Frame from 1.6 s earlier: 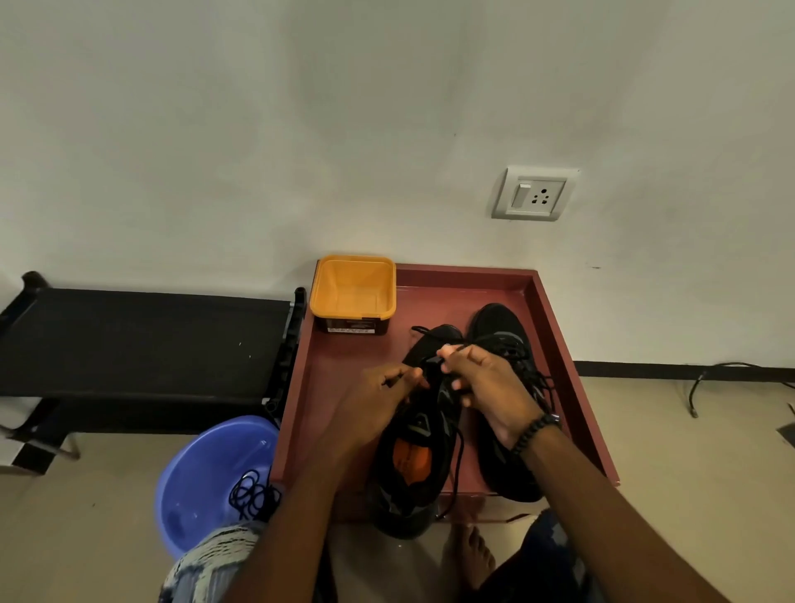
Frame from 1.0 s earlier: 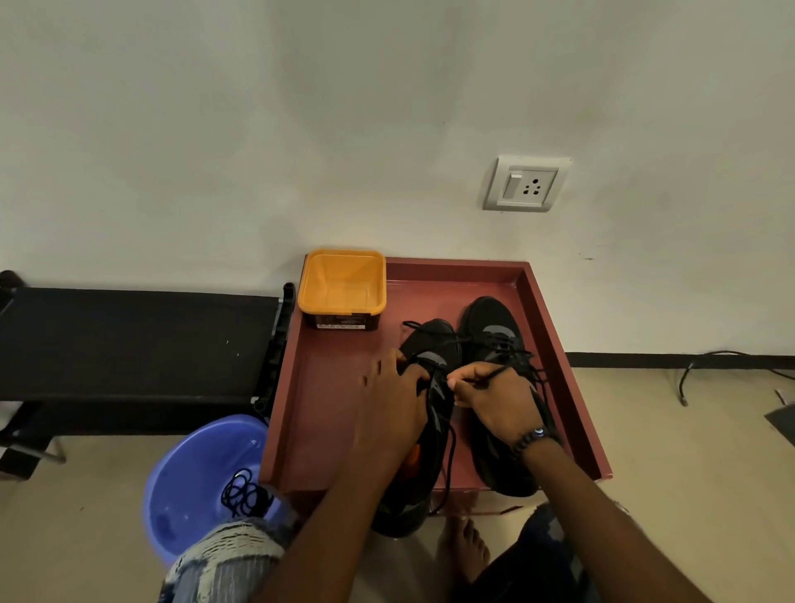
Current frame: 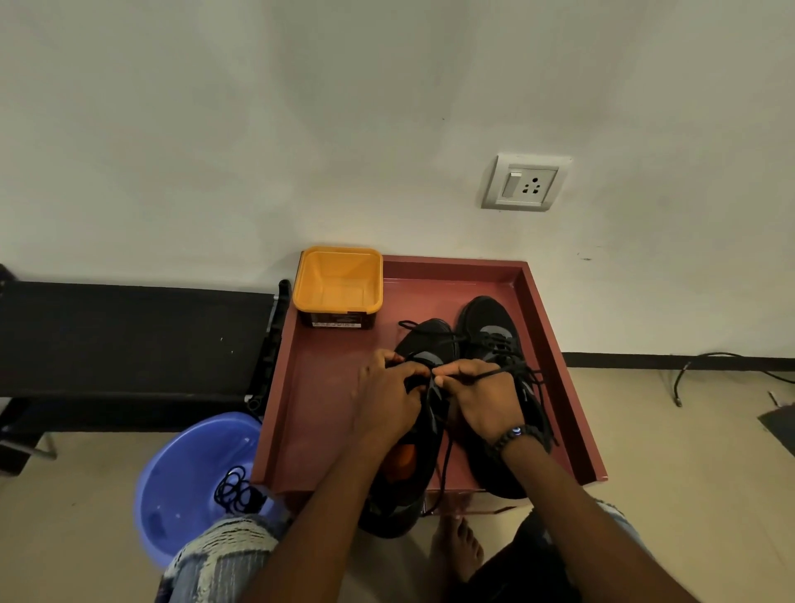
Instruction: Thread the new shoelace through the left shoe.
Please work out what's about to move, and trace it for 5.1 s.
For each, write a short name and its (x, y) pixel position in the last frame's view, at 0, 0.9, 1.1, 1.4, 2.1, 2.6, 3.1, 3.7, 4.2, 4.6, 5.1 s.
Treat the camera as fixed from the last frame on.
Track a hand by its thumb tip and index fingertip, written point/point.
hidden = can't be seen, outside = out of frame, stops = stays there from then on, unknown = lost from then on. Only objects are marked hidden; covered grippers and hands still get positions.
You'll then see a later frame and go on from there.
black sneaker with orange insole: (415, 435) (405, 429) (403, 436) (405, 433) (393, 435) (397, 435) (397, 433) (388, 433) (387, 439) (386, 450) (400, 442)
black shoelace: (452, 375) (382, 364) (390, 368) (409, 369) (374, 377) (376, 378) (363, 379) (340, 401) (349, 393) (360, 405) (337, 412)
left hand: (421, 382)/(429, 368) (361, 366)/(371, 363) (378, 377)/(385, 375) (411, 402)/(387, 371) (372, 380)/(370, 379) (367, 377)/(379, 376) (333, 365)/(341, 362) (329, 415)/(341, 422) (350, 386)/(355, 408) (356, 399)/(369, 414) (316, 408)/(324, 422)
right hand: (442, 383)/(436, 376) (416, 389)/(438, 385) (400, 385)/(397, 361) (414, 373)/(409, 369) (384, 378)/(383, 381) (391, 382)/(389, 382) (400, 400)/(410, 366) (404, 381)/(414, 378) (391, 391)/(402, 372) (384, 417)/(383, 409) (401, 406)/(404, 390)

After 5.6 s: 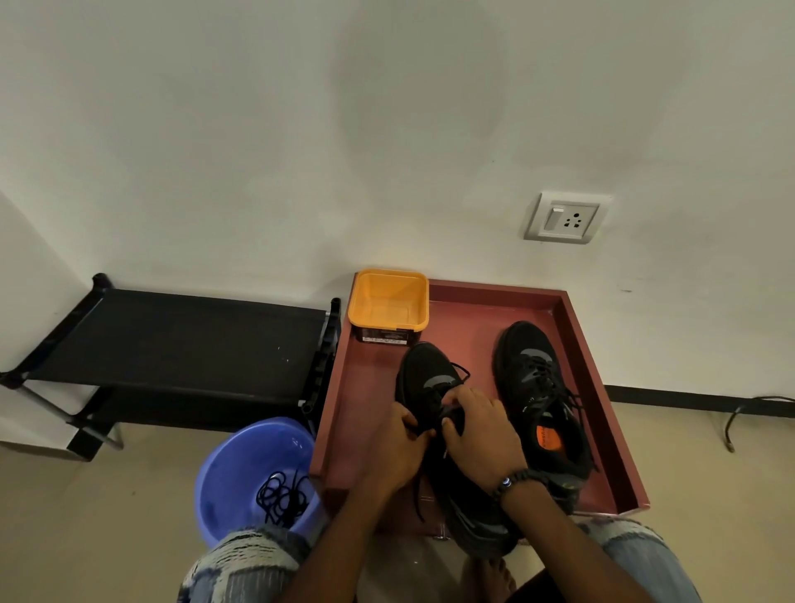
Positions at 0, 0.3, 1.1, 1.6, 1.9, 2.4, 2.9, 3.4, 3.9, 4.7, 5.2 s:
black shoelace: (425, 416) (450, 368) (458, 326) (431, 403) (412, 402) (428, 407) (369, 388) (427, 415) (383, 425) (434, 369) (467, 357)
left hand: (434, 429)/(420, 424) (418, 415)/(411, 403) (413, 403)/(419, 382) (419, 404)/(414, 404) (401, 394)/(397, 407) (434, 408)/(418, 422) (344, 369)/(358, 371) (430, 426)/(418, 440) (389, 387)/(400, 406) (454, 419)/(414, 399) (442, 407)/(421, 383)
right hand: (445, 420)/(444, 403) (458, 348)/(461, 353) (454, 326)/(449, 329) (439, 421)/(443, 394) (435, 419)/(440, 404) (438, 423)/(446, 396) (436, 421)/(454, 389) (437, 419)/(451, 389) (435, 421)/(449, 387) (418, 350)/(404, 363) (468, 337)/(459, 339)

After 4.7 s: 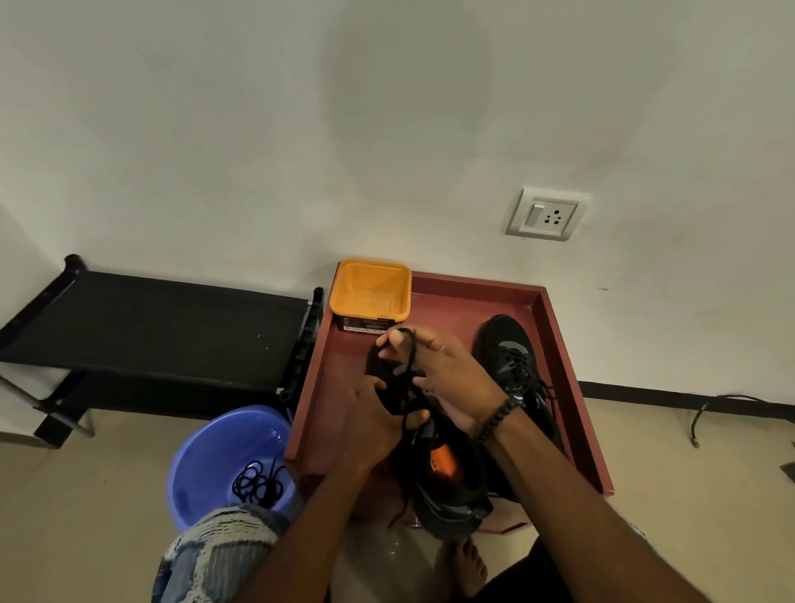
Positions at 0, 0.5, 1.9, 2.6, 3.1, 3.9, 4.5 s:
black sneaker with orange insole: (430, 441) (422, 428) stops
black shoelace: (410, 354) (444, 346) (448, 338) (444, 368) (448, 364) (424, 359) (426, 360)
left hand: (429, 407)/(392, 387) (419, 395)/(399, 371) (436, 373)/(447, 403) (422, 389)/(412, 378) (419, 386)/(411, 374) stops
right hand: (395, 336)/(381, 349) (445, 326)/(437, 327) (470, 312)/(453, 323) (457, 336)/(433, 367) (433, 378)/(427, 376) (425, 374)/(420, 366) (433, 374)/(427, 366)

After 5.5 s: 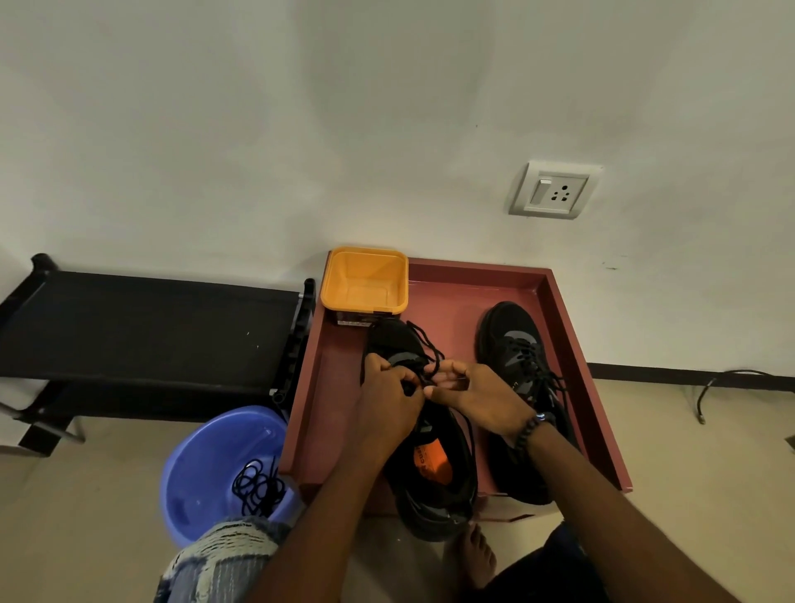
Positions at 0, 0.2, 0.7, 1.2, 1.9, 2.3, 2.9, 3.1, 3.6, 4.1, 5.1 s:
black shoelace: (431, 361) (428, 359) (424, 368) (399, 384) (396, 388) (401, 387) (409, 388) (401, 389) (416, 386) (346, 374) (373, 360)
left hand: (425, 379)/(416, 371) (416, 383)/(409, 379) (436, 413)/(398, 381) (397, 396)/(395, 387) (387, 402)/(394, 392) (391, 397)/(397, 387) (399, 389)/(403, 391) (375, 379)/(382, 379) (409, 389)/(403, 418) (323, 385)/(314, 375) (378, 395)/(366, 355)
right hand: (425, 391)/(423, 372) (431, 387)/(436, 349) (430, 370)/(423, 367) (413, 389)/(409, 387) (407, 390)/(402, 391) (407, 392)/(408, 396) (418, 393)/(414, 390) (425, 409)/(421, 377) (430, 401)/(444, 379) (438, 396)/(452, 378) (431, 395)/(438, 367)

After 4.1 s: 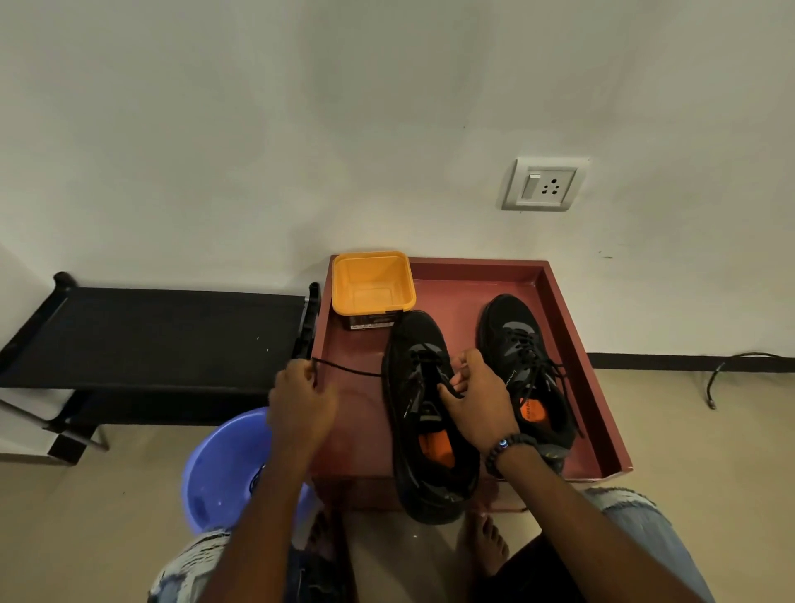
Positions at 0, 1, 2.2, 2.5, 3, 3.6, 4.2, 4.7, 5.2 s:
black shoelace: (350, 369) (375, 355) (401, 375) (375, 371) (391, 357) (450, 329) (449, 326) (441, 352) (464, 359)
left hand: (330, 381)/(320, 372) (382, 388)/(369, 350) (402, 375)/(399, 383) (344, 359)/(355, 370) (391, 349)/(398, 367) (328, 328)/(344, 345) (372, 332)/(381, 346) (435, 340)/(440, 354) (433, 367)/(442, 350)
right hand: (439, 387)/(452, 369) (432, 386)/(439, 359) (430, 387)/(429, 360) (428, 387)/(432, 373) (394, 362)/(387, 358) (463, 336)/(474, 316) (513, 320)/(502, 315) (435, 359)/(421, 336) (475, 357)/(471, 355)

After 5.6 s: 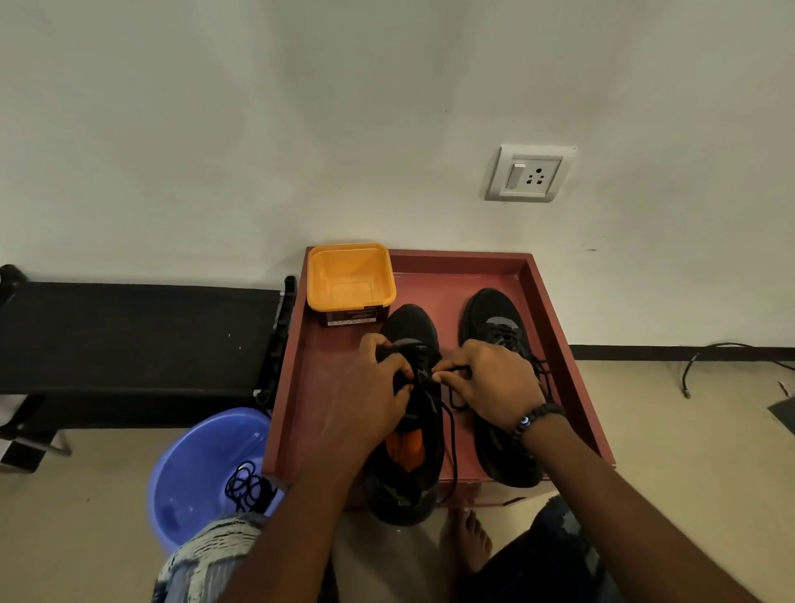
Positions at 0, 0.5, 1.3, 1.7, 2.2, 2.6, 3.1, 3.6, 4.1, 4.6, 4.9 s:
black sneaker with orange insole: (407, 416) (407, 417) (406, 420) (398, 428) (407, 430) stops
black shoelace: (439, 377) (432, 375) (418, 374) (402, 376) (364, 391) (401, 388) stops
left hand: (410, 389)/(410, 372) (412, 381)/(411, 362) (404, 377)/(404, 368) (397, 407)/(375, 378) unknown
right hand: (437, 370)/(434, 366) (432, 367)/(430, 368) (419, 385)/(416, 356) (400, 375)/(393, 373) (363, 397)/(352, 395) (416, 388)/(414, 391) (403, 392)/(405, 393) (404, 389)/(409, 397) (404, 393)/(406, 396) (407, 392)/(404, 397) (406, 415)/(410, 373)

